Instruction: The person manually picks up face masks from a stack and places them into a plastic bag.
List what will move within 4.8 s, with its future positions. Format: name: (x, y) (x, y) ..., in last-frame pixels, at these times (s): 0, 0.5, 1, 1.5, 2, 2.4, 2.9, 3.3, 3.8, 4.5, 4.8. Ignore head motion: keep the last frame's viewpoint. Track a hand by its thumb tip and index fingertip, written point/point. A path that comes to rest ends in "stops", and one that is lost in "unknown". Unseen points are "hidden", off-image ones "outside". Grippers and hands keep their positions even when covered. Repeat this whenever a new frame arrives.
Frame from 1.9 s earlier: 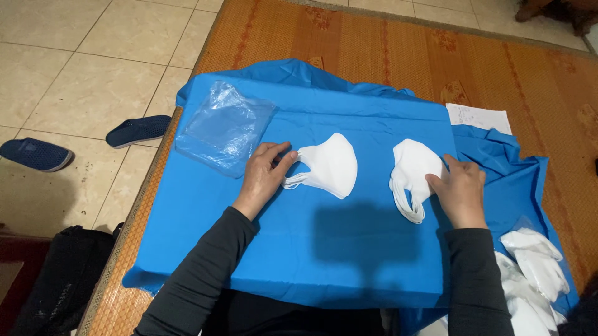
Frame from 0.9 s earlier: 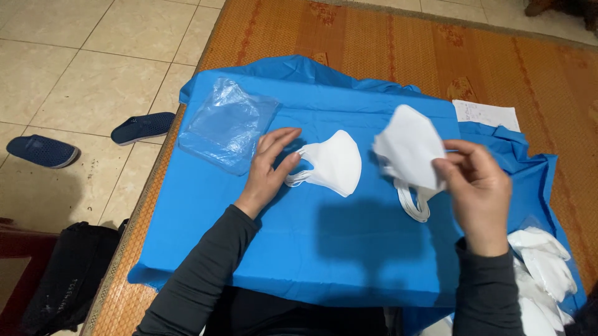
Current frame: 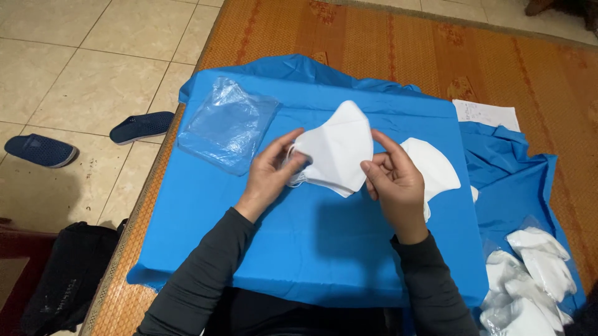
white face mask: (338, 147) (333, 159) (334, 163) (338, 162) (338, 162) (338, 162) (338, 162) (338, 162) hidden hidden hidden
white face mask: (433, 166) (433, 166) (433, 166) (433, 166) (423, 164) (424, 163) (423, 162) (423, 165) (349, 151) (336, 156) (334, 159)
left hand: (306, 161)/(301, 130) (299, 163)/(299, 145) (296, 164)/(299, 149) (300, 160)/(295, 144) (302, 155)/(295, 143) (302, 156)/(296, 143) (302, 156)/(296, 144) (302, 156)/(296, 141) (309, 164)/(307, 129) (298, 159)/(300, 140) (296, 163)/(298, 146)
right hand: (362, 166)/(370, 134) (356, 171)/(361, 148) (355, 173)/(349, 161) (362, 173)/(364, 152) (428, 177)/(453, 147) (425, 179)/(453, 153) (427, 179)/(451, 153) (452, 164)/(456, 159) (377, 166)/(378, 143) (359, 166)/(364, 145) (356, 168)/(352, 156)

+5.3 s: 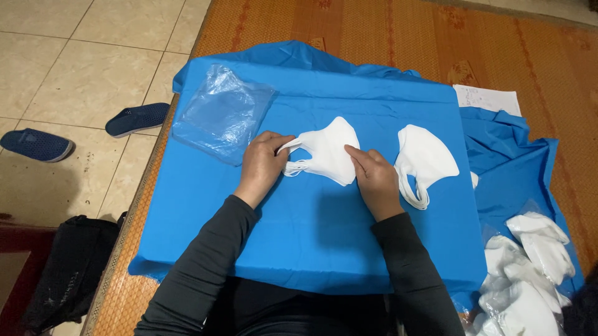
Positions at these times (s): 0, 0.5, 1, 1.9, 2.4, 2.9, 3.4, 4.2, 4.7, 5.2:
white face mask: (426, 156) (426, 156) (423, 153) (364, 143) (332, 143) (329, 149) (330, 151) (332, 154) (332, 154) hidden
white face mask: hidden hidden hidden hidden (426, 158) (426, 158) (426, 158) (419, 156) (419, 155) (357, 153)
left hand: (286, 149)/(293, 138) (296, 147)/(290, 129) (294, 145)/(288, 131) (294, 158)/(302, 121) (290, 143)/(292, 127) (295, 155)/(296, 136) (287, 151)/(294, 139) (288, 140)/(288, 132) (289, 140)/(288, 131) (300, 158)/(306, 130)
right hand: (353, 159)/(348, 146) (411, 153)/(420, 134) (420, 167)/(449, 144) (398, 154)/(400, 135) (358, 156)/(369, 132) (352, 158)/(353, 141) (352, 160)/(349, 148) (423, 168)/(450, 143) (430, 167)/(447, 147) (396, 153)/(399, 144)

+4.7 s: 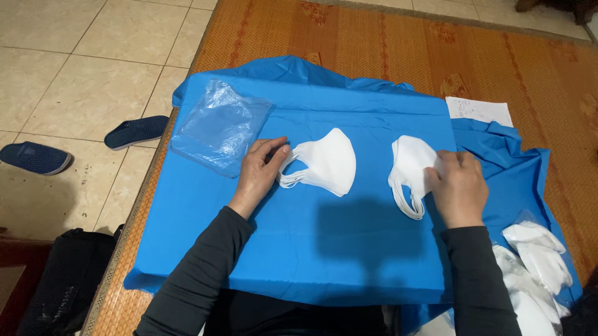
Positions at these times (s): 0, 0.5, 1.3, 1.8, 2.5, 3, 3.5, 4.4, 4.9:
white face mask: (414, 162) (353, 161) (316, 173) (337, 160) (327, 162) (329, 162) (329, 162) (329, 162) hidden
white face mask: hidden hidden (422, 167) (422, 167) (422, 167) (422, 167) (413, 166) (409, 158) (334, 154)
left hand: (287, 149)/(286, 141) (298, 167)/(303, 139) (303, 175)/(312, 151) (292, 157)/(294, 138) (289, 166)/(291, 144) (294, 162)/(288, 144) (294, 158)/(287, 144) (297, 162)/(292, 140) (298, 161)/(296, 135)
right hand: (425, 174)/(441, 155) (391, 161)/(394, 153) (334, 170)/(345, 140) (364, 155)/(358, 155) (349, 158)/(343, 146) (386, 154)/(386, 136) (423, 176)/(440, 150) (437, 157)/(441, 149) (360, 165)/(361, 144)

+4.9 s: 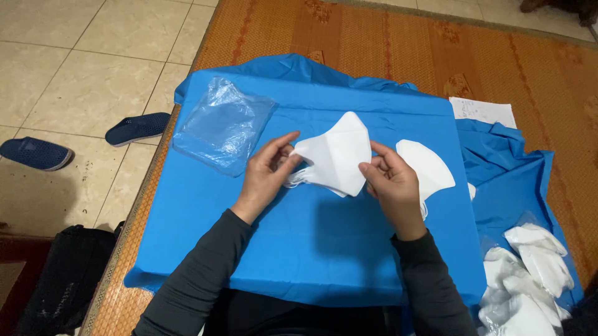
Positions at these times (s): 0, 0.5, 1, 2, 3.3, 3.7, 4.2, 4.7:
white face mask: (426, 167) (426, 167) (426, 167) (417, 167) (349, 156) (336, 152) (331, 160) (330, 160)
left hand: (301, 161)/(299, 134) (292, 155)/(295, 142) (294, 166)/(295, 149) (291, 150)/(288, 143) (311, 182)/(313, 138) (295, 155)/(294, 131) (296, 163)/(296, 144) (294, 161)/(295, 145)
right hand: (363, 166)/(365, 144) (353, 167)/(357, 149) (351, 169)/(348, 158) (429, 179)/(448, 152) (382, 168)/(382, 151) (359, 165)/(373, 136) (353, 170)/(359, 148) (354, 169)/(353, 154)

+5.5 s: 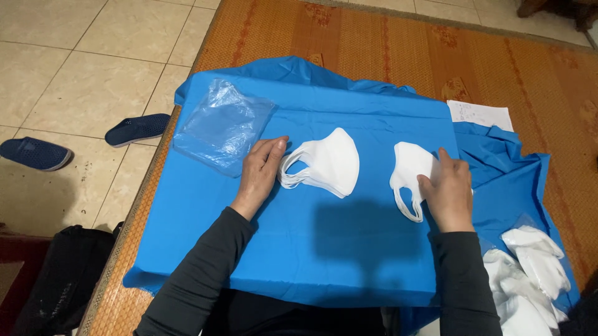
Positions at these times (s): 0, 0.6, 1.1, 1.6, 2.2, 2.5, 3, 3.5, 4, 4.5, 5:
white face mask: (412, 168) (412, 166) (352, 165) (334, 157) (330, 162) (330, 162) (333, 163) (333, 163) (333, 163) hidden hidden
white face mask: hidden hidden (417, 170) (417, 170) (417, 170) (417, 170) (413, 170) (415, 167) (421, 169) (349, 161) (341, 155)
left hand: (281, 143)/(288, 140) (284, 145)/(288, 140) (302, 179)/(313, 146) (295, 156)/(297, 141) (293, 165)/(297, 150) (295, 164)/(294, 148) (296, 154)/(292, 144) (296, 154)/(292, 144) (298, 158)/(293, 142) (307, 180)/(308, 137) (299, 158)/(301, 138)
right hand: (419, 180)/(443, 149) (420, 181)/(443, 150) (385, 174)/(386, 162) (361, 168)/(368, 148) (354, 171)/(352, 159) (356, 171)/(355, 157) (424, 181)/(442, 152) (420, 185)/(441, 155) (447, 169)/(452, 165) (381, 172)/(383, 156) (363, 168)/(372, 144)

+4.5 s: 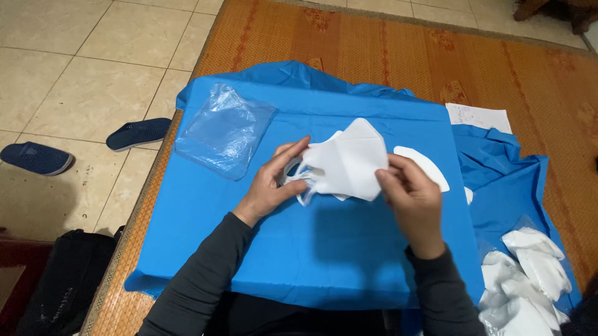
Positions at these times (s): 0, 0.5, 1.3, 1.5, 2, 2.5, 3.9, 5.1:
white face mask: (349, 161) (341, 156) (333, 163) (332, 163) (334, 165) (334, 165) hidden hidden
white face mask: (424, 165) (424, 165) (424, 165) (424, 165) (424, 165) (416, 170) (333, 163) (335, 165)
left hand: (307, 182)/(308, 139) (299, 159)/(301, 139) (293, 163)/(300, 144) (290, 163)/(300, 148) (298, 156)/(292, 140) (286, 149)/(289, 140) (296, 165)/(297, 147) (294, 157)/(291, 138)
right hand: (381, 173)/(383, 157) (363, 169)/(372, 146) (355, 172)/(353, 159) (355, 172)/(352, 161) (414, 174)/(428, 148) (417, 183)/(440, 151) (355, 170)/(357, 152) (426, 182)/(438, 151)

